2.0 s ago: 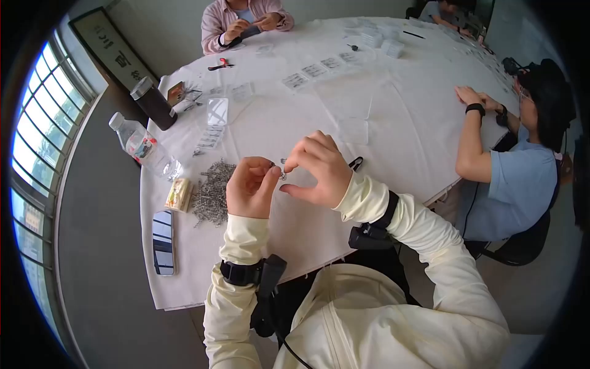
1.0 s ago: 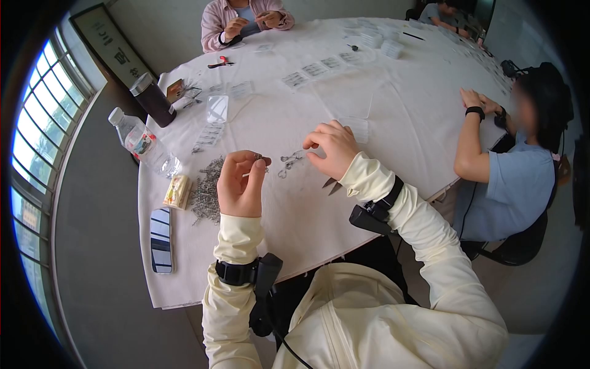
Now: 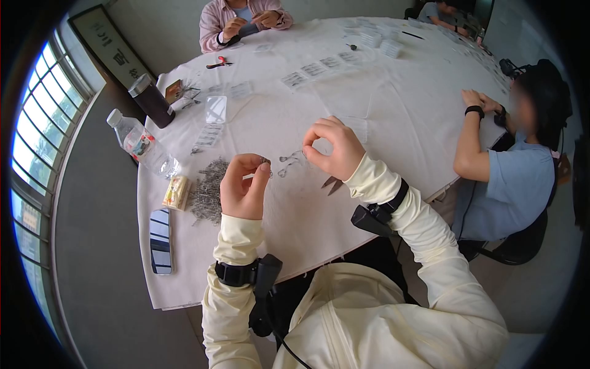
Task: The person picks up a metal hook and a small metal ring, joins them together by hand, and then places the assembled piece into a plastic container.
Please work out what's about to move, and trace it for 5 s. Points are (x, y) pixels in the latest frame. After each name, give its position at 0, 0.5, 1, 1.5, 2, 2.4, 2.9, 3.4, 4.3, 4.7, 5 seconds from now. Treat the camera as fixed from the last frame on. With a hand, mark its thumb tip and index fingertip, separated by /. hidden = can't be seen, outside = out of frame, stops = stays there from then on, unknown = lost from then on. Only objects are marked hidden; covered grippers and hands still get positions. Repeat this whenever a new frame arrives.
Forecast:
metal ring with hooks on it: (265, 162) (268, 162) (273, 164) (269, 162) (271, 162) (272, 163) (275, 164) (278, 166) stops
small metal hook: (304, 152) (319, 152) (316, 166) (309, 166) (300, 167) (294, 167) (287, 167) stops
left hand: (265, 166)/(263, 164) (268, 166)/(264, 163) (272, 168)/(270, 166) (269, 166)/(266, 164) (270, 168)/(268, 165) (270, 167)/(268, 165) (273, 169)/(270, 167) (276, 168)/(273, 164) (278, 169)/(274, 166) (281, 171)/(279, 167) (280, 171)/(281, 166)
right hand: (308, 149)/(313, 148) (313, 139)/(317, 147) (309, 154)/(312, 153) (296, 164)/(293, 162) (297, 165)/(298, 162) (298, 163)/(300, 162) (295, 167)/(285, 164) (289, 172)/(292, 156) (290, 166)/(296, 148) (291, 167)/(287, 150) (293, 166)/(290, 162)

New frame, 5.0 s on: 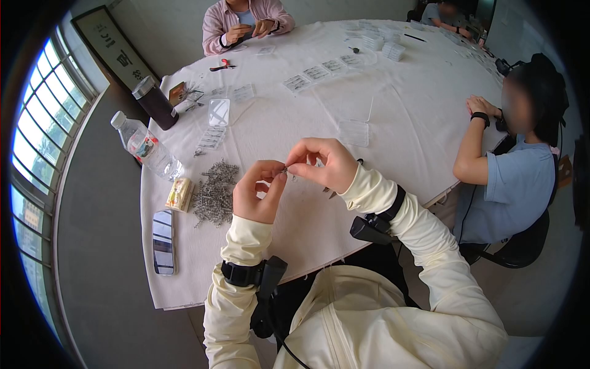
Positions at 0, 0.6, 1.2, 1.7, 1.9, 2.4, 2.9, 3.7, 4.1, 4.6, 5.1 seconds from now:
metal ring with hooks on it: (282, 170) (284, 170) (283, 172) (282, 171) (284, 173) (282, 171) (283, 171) (281, 173) (277, 173) (271, 173) (269, 170)
small metal hook: (289, 173) (289, 175) (288, 177) (288, 177) (288, 177) (287, 177) (287, 177) (286, 175) (281, 185) (275, 182) (280, 170)
left hand: (282, 175)/(282, 169) (283, 174)/(283, 171) (284, 178)/(283, 176) (280, 176)/(280, 174) (282, 177)/(281, 176) (280, 174)/(280, 173) (280, 174)/(280, 173) (277, 175)/(279, 174) (273, 173)/(276, 173) (266, 167)/(270, 167) (263, 167)/(267, 169)
right hand: (294, 170)/(291, 166) (293, 167)/(291, 166) (291, 171)/(290, 168) (293, 173)/(289, 168) (294, 172)/(291, 168) (291, 173)/(294, 167) (288, 169)/(288, 170) (290, 176)/(290, 173) (293, 166)/(289, 170) (283, 181)/(278, 183) (290, 171)/(293, 167)

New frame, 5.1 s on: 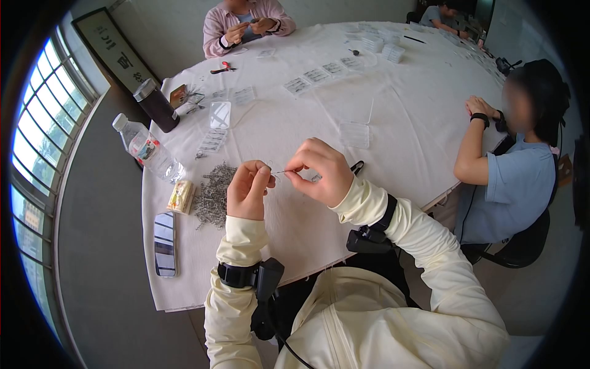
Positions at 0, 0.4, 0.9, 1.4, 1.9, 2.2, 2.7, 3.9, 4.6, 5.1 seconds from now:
metal ring with hooks on it: (271, 173) (275, 175) (277, 177) (276, 177) (279, 173) (279, 172) (281, 169) (276, 172) (285, 169) (283, 170)
left hand: (264, 169)/(268, 171) (263, 170)/(270, 172) (263, 169)/(270, 172) (261, 169)/(269, 170) (269, 173)/(273, 171) (274, 174)/(275, 173) (278, 175)/(275, 172) (270, 171)/(271, 170) (281, 174)/(279, 173) (277, 175)/(275, 174)
right hand: (291, 173)/(295, 169) (294, 174)/(292, 174) (294, 186)/(291, 184) (290, 192)/(289, 187) (298, 172)/(301, 170) (296, 171)/(300, 170) (293, 172)/(297, 169) (295, 169)/(296, 168) (298, 168)/(299, 167) (294, 175)/(298, 170)

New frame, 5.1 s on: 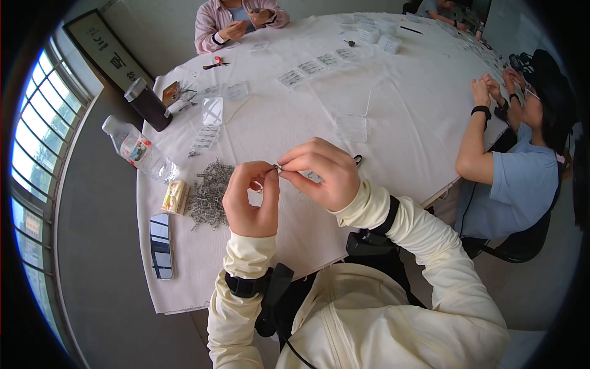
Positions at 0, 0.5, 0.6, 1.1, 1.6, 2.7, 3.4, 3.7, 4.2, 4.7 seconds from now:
metal ring with hooks on it: (276, 168) (279, 170) (280, 171) (276, 180) (277, 182) (265, 182) (270, 174) (272, 170) stops
small metal hook: (280, 171) (282, 172) (282, 173) (280, 181) (282, 182) (274, 184) (280, 173) (277, 173) (283, 170) (281, 169)
left hand: (270, 174)/(268, 172) (272, 177)/(274, 170) (268, 175)/(271, 171) (276, 182)/(276, 179) (271, 180)/(273, 180) (254, 173)/(257, 170) (263, 173)/(266, 172) (268, 171)/(268, 173) stops
right hand: (287, 173)/(291, 168) (286, 178)/(292, 170) (287, 178)/(293, 170) (286, 181)/(295, 171) (293, 165)/(290, 164) (285, 176)/(278, 183) (289, 168)/(284, 172) (285, 173)/(283, 172) (289, 169)/(291, 166) (288, 174)/(294, 170)

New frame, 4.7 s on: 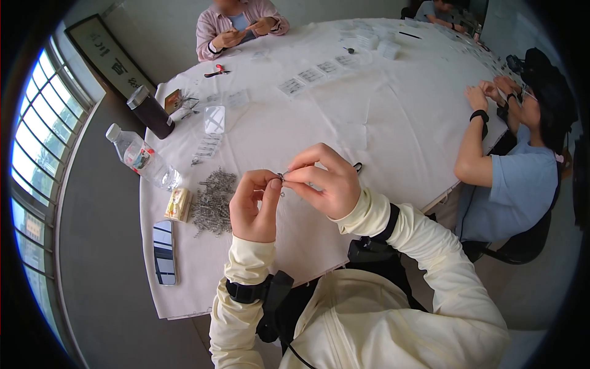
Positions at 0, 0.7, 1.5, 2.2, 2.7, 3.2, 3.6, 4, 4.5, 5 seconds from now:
left hand: (274, 181)/(276, 180) (275, 186)/(275, 182) (276, 186)/(275, 182) (278, 187)/(276, 184) (281, 188)/(280, 186) (279, 189)/(278, 184) (282, 190)/(279, 184) (284, 191)/(280, 185) (276, 188)/(277, 185) (275, 185)/(274, 184)
right hand: (290, 183)/(295, 179) (295, 186)/(298, 182) (293, 187)/(299, 183) (302, 189)/(307, 185) (302, 191)/(299, 183) (305, 189)/(307, 184) (298, 186)/(307, 182) (299, 186)/(306, 182) (298, 184)/(305, 181) (294, 188)/(300, 185)

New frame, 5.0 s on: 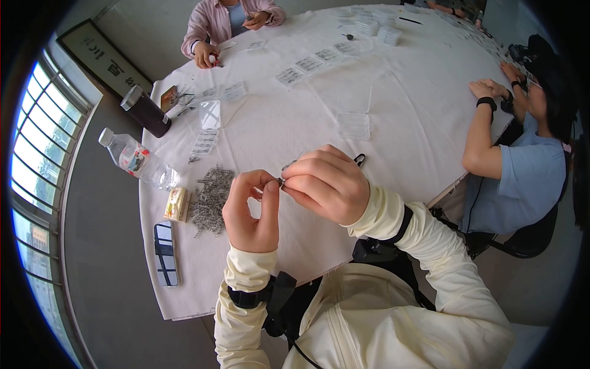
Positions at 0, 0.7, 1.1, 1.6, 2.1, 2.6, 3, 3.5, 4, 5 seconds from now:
left hand: (271, 184)/(270, 182) (274, 185)/(272, 182) (273, 185)/(271, 181) (278, 187)/(277, 182) (276, 190)/(276, 183) (272, 189)/(276, 184) (270, 188)/(275, 186) (259, 186)/(268, 180) stops
right hand: (291, 186)/(297, 183) (299, 191)/(296, 181) (299, 188)/(303, 188) (302, 189)/(304, 184) (297, 187)/(302, 173) (292, 191)/(309, 185) (298, 182)/(289, 181) (295, 193)/(286, 190) (293, 182)/(288, 178) (297, 170)/(293, 167)

